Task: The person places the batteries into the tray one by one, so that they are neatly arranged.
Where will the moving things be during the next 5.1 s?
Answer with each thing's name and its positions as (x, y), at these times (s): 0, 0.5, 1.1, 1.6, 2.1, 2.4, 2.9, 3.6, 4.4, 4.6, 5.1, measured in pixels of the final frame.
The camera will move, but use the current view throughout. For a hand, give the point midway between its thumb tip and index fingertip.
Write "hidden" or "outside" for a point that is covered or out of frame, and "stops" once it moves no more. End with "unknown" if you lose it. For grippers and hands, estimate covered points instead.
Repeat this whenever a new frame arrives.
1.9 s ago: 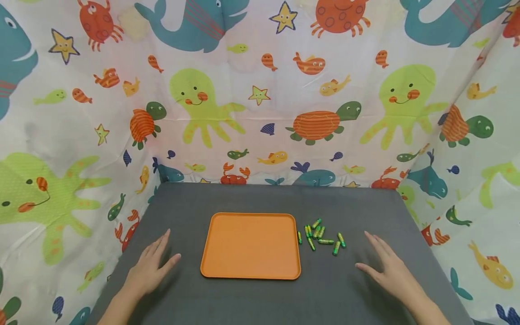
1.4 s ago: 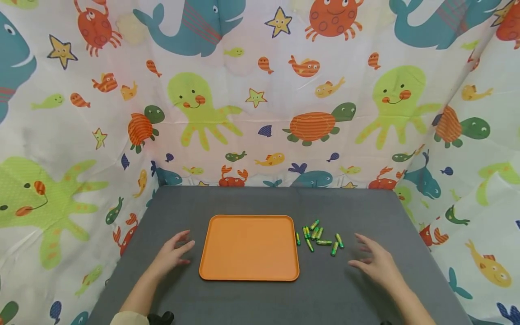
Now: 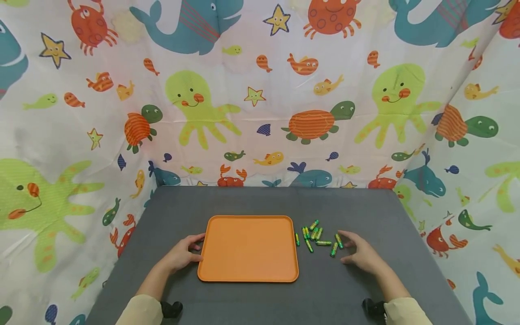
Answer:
green and yellow battery: (339, 241) (340, 245) (342, 241) (337, 233) (322, 223) (309, 219) (295, 220) (278, 222) (255, 225) (250, 226) (240, 232)
right hand: (340, 245) (339, 245) (340, 240) (336, 232) (321, 223) (309, 219) (295, 220) (280, 221) (257, 225) (252, 225) (241, 230)

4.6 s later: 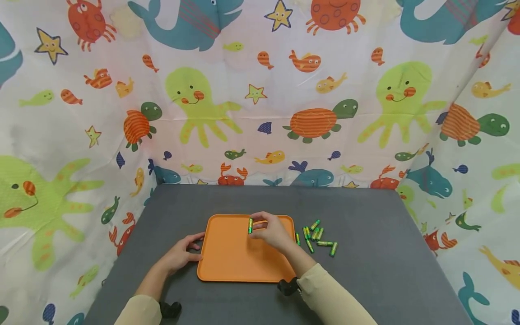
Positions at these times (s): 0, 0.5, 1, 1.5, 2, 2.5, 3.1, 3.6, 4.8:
green and yellow battery: (250, 226) (240, 232) (235, 239) stops
right hand: (252, 225) (242, 230) (236, 238) (235, 239) (239, 237) (246, 227) (257, 217) (269, 217) (301, 220)

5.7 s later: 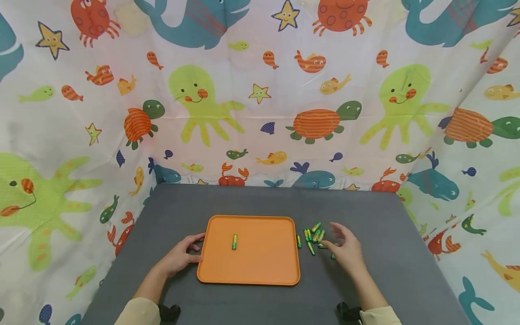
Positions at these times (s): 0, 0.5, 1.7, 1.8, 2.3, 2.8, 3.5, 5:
green and yellow battery: (333, 255) (333, 255) (335, 249) (334, 248) (332, 242) (325, 236) (309, 228) (265, 227)
right hand: (327, 231) (332, 240) (334, 249) (333, 248) (331, 241) (325, 235) (308, 228) (265, 227)

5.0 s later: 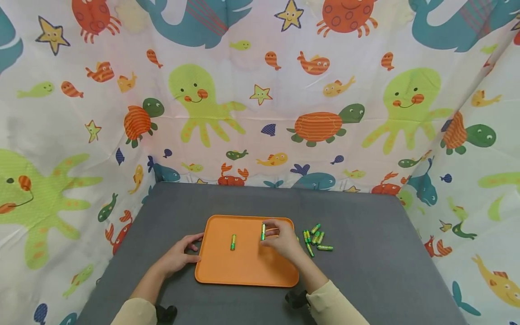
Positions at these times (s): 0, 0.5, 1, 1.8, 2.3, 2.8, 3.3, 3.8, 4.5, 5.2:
green and yellow battery: (263, 232) (250, 234) (243, 239) (237, 241) stops
right hand: (263, 231) (251, 233) (243, 239) (238, 241) (241, 242) (249, 232) (263, 222) (283, 220) (312, 223) (325, 239)

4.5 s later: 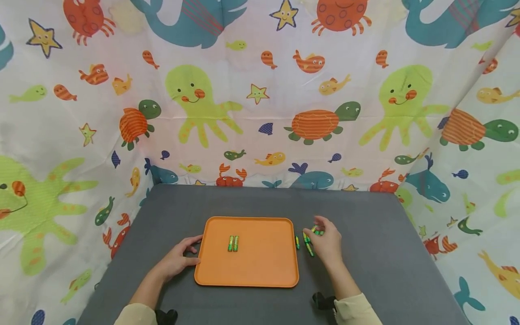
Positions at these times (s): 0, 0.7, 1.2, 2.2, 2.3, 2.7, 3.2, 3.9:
green and yellow battery: (325, 247) (325, 247) (326, 247) (331, 243) (330, 242) (326, 236) (316, 231) (293, 232)
right hand: (311, 222) (324, 237) (327, 243) (330, 241) (331, 239) (327, 234) (316, 229) (293, 230)

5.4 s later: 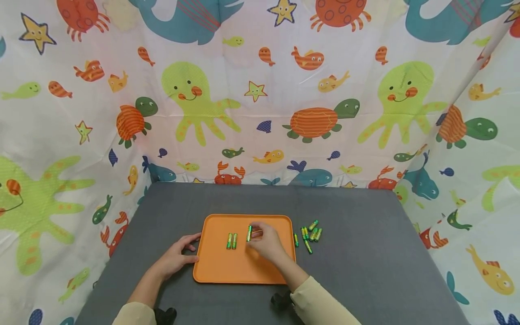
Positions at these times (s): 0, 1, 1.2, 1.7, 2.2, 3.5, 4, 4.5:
green and yellow battery: (249, 234) (238, 241) stops
right hand: (250, 232) (241, 240) (243, 240) (243, 238) (251, 228) (301, 217) (323, 224) (324, 234)

